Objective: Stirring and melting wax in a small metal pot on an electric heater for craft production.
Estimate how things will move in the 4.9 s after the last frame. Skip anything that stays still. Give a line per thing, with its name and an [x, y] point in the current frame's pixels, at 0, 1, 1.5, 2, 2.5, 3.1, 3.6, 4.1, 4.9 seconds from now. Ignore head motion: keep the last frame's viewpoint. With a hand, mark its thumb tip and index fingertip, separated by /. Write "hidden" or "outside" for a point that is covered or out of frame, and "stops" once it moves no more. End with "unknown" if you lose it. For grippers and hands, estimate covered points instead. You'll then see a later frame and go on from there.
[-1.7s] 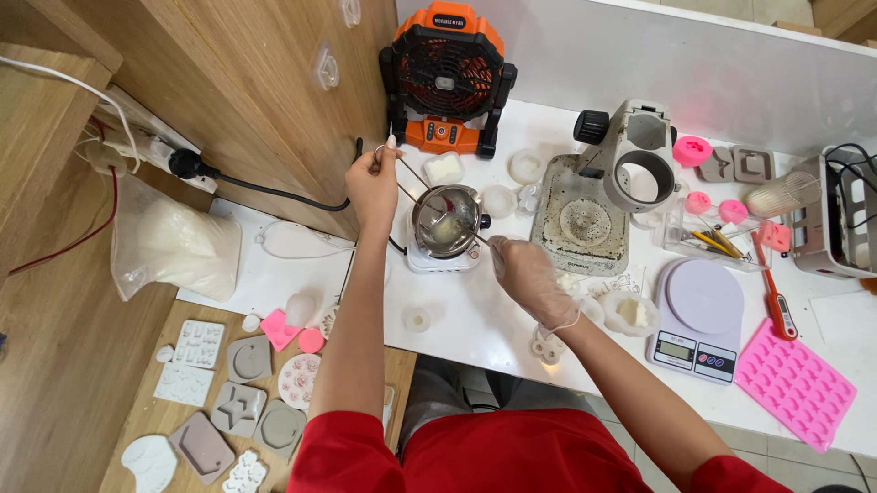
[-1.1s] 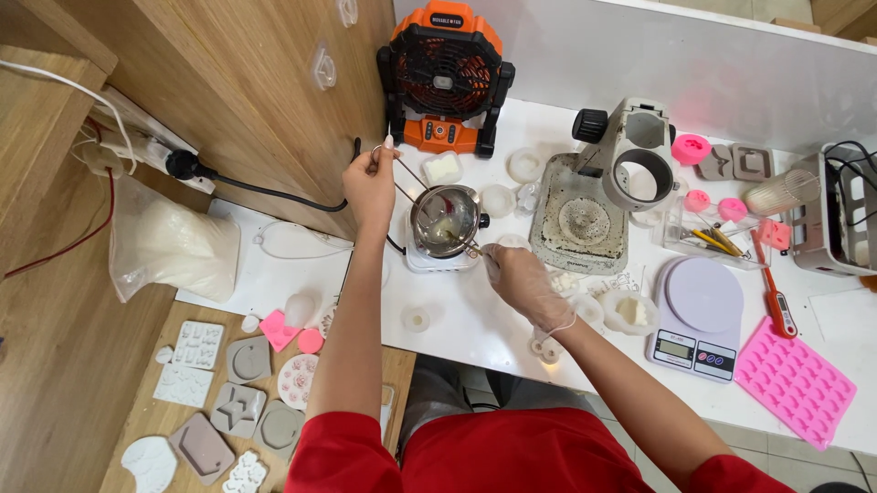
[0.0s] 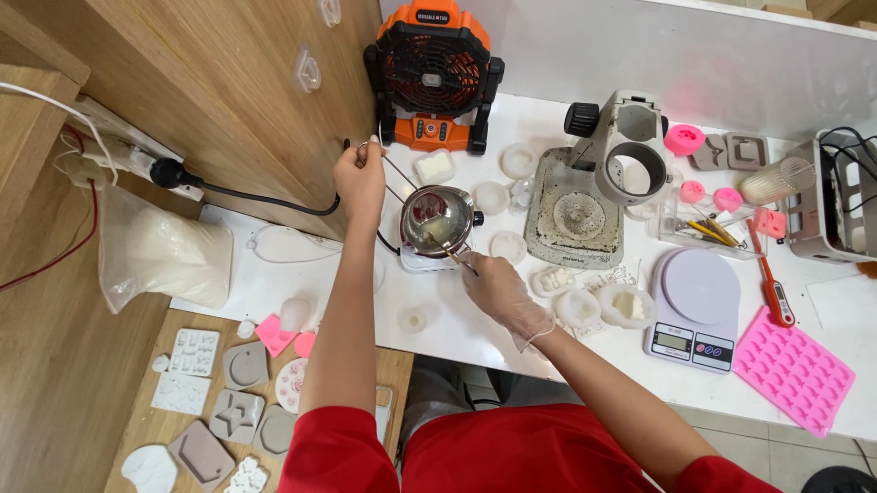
thin metal stirring spoon: [456, 257] [453, 258] [452, 257] [458, 243] [472, 244] [470, 245] [471, 246] [476, 230] [466, 224]
left hand: [375, 140]/[380, 157] [372, 142]/[377, 159] [371, 144]/[376, 160] [374, 147]/[381, 167] [363, 219]/[377, 227] [370, 291]/[381, 291] [393, 292]/[402, 299] [407, 279]/[409, 281] [409, 290]/[390, 270]
right hand: [464, 273]/[460, 261] [463, 272]/[459, 262] [462, 273]/[460, 261] [475, 270]/[473, 256] [483, 262]/[483, 253] [483, 257]/[480, 252] [482, 259]/[480, 253] [487, 243]/[486, 235] [481, 230]/[480, 222]

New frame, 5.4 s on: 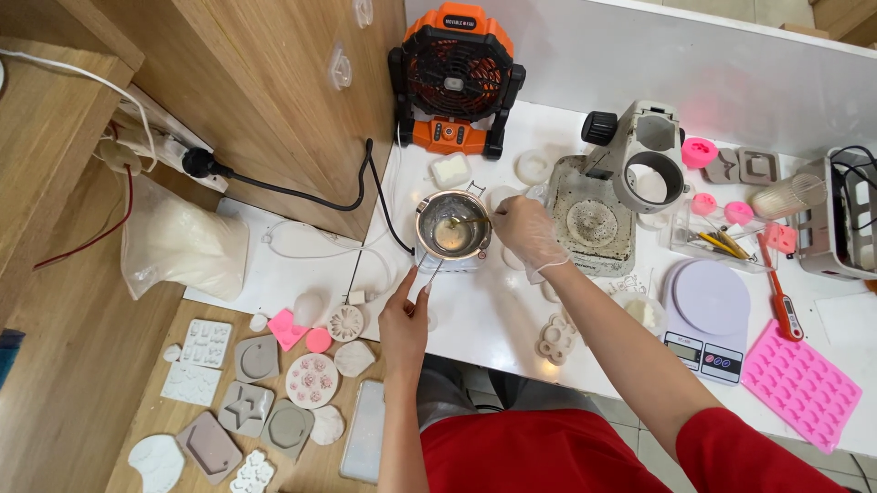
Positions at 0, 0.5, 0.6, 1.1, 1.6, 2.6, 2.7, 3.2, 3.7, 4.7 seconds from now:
right hand: [498, 216]/[498, 216] [495, 224]/[496, 221] [492, 226]/[491, 223] [497, 214]/[501, 214] [495, 217]/[495, 213] [506, 199]/[508, 205] [510, 206]/[511, 212] [507, 202]/[508, 208] [512, 200]/[513, 208] [507, 216]/[511, 219]

